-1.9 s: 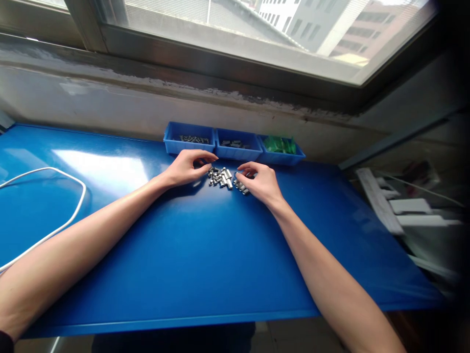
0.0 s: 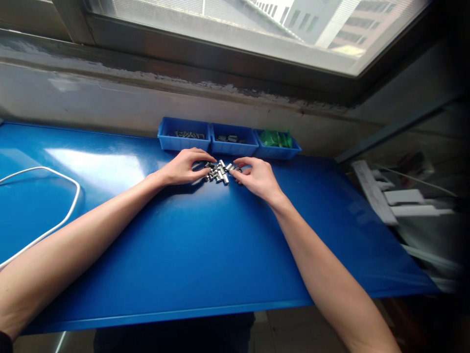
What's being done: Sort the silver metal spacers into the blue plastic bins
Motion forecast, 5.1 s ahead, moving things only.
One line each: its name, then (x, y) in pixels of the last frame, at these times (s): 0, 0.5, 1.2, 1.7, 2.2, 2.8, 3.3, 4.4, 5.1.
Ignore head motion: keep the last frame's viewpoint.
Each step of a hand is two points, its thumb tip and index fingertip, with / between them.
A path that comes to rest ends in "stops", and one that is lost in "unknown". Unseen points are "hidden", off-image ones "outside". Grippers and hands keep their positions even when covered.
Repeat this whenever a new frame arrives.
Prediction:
small silver metal spacer: hidden (207, 164) (205, 150) (191, 133) hidden hidden hidden hidden hidden
long silver metal spacer: hidden hidden hidden hidden hidden hidden (226, 163) (241, 141) hidden
left hand: (212, 170)/(218, 163) (209, 167)/(214, 164) (211, 156)/(207, 148) (196, 127)/(190, 129) (209, 157)/(214, 153) (209, 161)/(216, 158) (210, 161)/(216, 159) (213, 168)/(218, 168) (213, 167)/(217, 168)
right hand: (229, 171)/(231, 165) (226, 161)/(224, 159) (228, 160)/(225, 163) (227, 160)/(225, 163) (228, 166)/(220, 159) (226, 165)/(218, 161) (225, 164)/(219, 164) (241, 141)/(239, 140) (232, 159)/(224, 155)

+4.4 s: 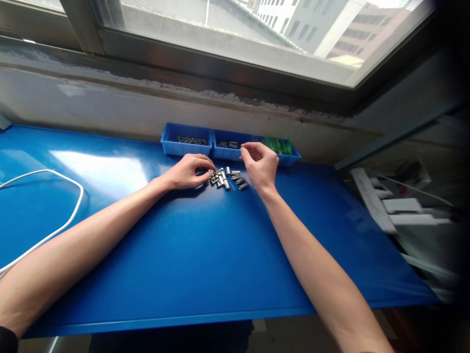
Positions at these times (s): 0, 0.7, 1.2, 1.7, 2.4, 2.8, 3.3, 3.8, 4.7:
long silver metal spacer: hidden (232, 166) (244, 136) hidden hidden hidden hidden hidden hidden
long silver metal spacer: hidden hidden hidden (226, 168) (232, 162) (232, 164) (238, 147) hidden hidden
small silver metal spacer: hidden hidden hidden hidden hidden hidden hidden (212, 170) (204, 145)
left hand: (214, 173)/(218, 173) (213, 172)/(218, 173) (213, 172)/(218, 173) (213, 172)/(217, 172) (211, 168)/(215, 167) (211, 168)/(216, 167) (211, 172)/(218, 170) (211, 172)/(215, 170) (208, 148)/(204, 146)
right hand: (241, 147)/(239, 147) (232, 165)/(225, 160) (239, 137)/(238, 130) (227, 168)/(224, 169) (231, 162)/(230, 165) (231, 161)/(235, 164) (236, 152)/(238, 144) (233, 160)/(232, 156) (233, 163)/(232, 159)

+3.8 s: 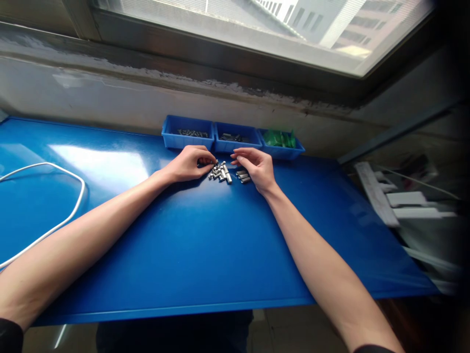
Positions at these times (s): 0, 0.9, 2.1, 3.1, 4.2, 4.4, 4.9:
small silver metal spacer: (214, 164) (206, 138) hidden hidden hidden hidden hidden
small silver metal spacer: hidden hidden (215, 162) (200, 131) hidden hidden hidden
long silver metal spacer: hidden hidden hidden hidden (228, 168) (228, 165) (234, 158)
left hand: (214, 166)/(217, 164) (210, 141)/(206, 140) (213, 162)/(217, 163) (207, 136)/(201, 126) (210, 166)/(220, 167) (211, 165)/(217, 165) (213, 159)/(217, 161)
right hand: (236, 153)/(234, 150) (236, 157)/(234, 153) (235, 157)/(233, 153) (233, 157)/(232, 154) (228, 165)/(230, 165) (229, 165)/(230, 164) (232, 159)/(234, 156)

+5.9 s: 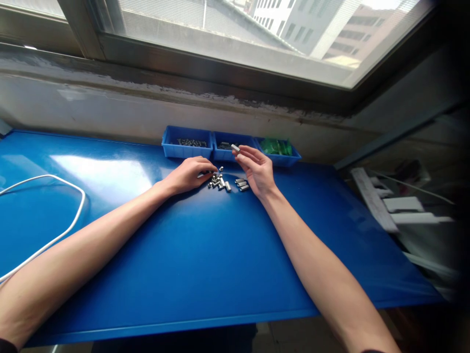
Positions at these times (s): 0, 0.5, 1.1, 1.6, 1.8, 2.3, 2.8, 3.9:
small silver metal spacer: hidden hidden (213, 171) (213, 171) (211, 152) hidden hidden hidden
left hand: (214, 174)/(220, 173) (212, 171)/(216, 173) (213, 169)/(217, 171) (216, 172)/(217, 169) (212, 157)/(212, 150) (213, 161)/(218, 157) (211, 168)/(218, 167) (217, 173)/(217, 174)
right hand: (237, 156)/(238, 147) (236, 161)/(235, 156) (231, 165)/(230, 164) (230, 166)/(228, 165) (231, 166)/(229, 165) (228, 167)/(227, 160) (224, 171)/(220, 168) (224, 174)/(236, 172)

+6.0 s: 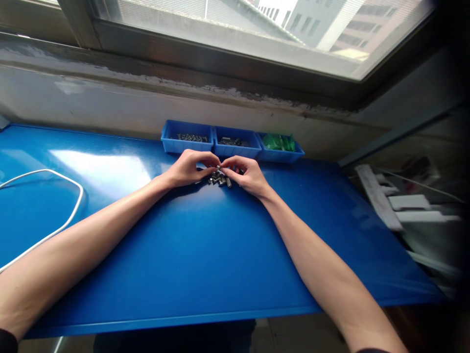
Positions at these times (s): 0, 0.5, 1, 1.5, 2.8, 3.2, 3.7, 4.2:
small silver metal spacer: (218, 168) (196, 136) hidden hidden hidden hidden hidden hidden
bunch of long silver spacers: (242, 181) (242, 181) (242, 178) (238, 177) (235, 172) (238, 171) (238, 144) hidden
left hand: (216, 168)/(220, 167) (200, 134)/(194, 135) (215, 150)/(210, 153) (216, 156)/(211, 163) (219, 166)/(221, 166) (222, 178)/(228, 174) (217, 171)/(221, 169) (215, 169)/(214, 169)
right hand: (221, 169)/(219, 166) (225, 163)/(223, 162) (229, 173)/(243, 163) (229, 175)/(230, 174) (230, 173)/(226, 168) (230, 166)/(230, 164) (232, 144)/(232, 137) (218, 169)/(213, 167)

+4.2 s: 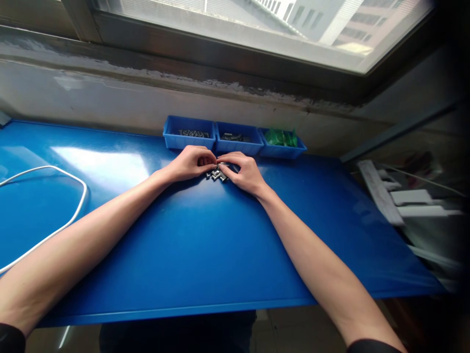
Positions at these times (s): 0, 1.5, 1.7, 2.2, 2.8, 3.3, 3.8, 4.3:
long silver metal spacer: hidden hidden hidden hidden (226, 164) (227, 161) (237, 140) hidden
left hand: (216, 166)/(216, 166) (214, 147)/(214, 148) (218, 163)/(218, 161) (219, 171)/(220, 169) (210, 163)/(214, 162) stops
right hand: (220, 165)/(214, 163) (222, 165)/(220, 163) (222, 163)/(220, 160) (222, 166)/(219, 161) (225, 165)/(223, 160) (224, 161)/(225, 157) (235, 146)/(238, 133) (231, 154)/(229, 152)

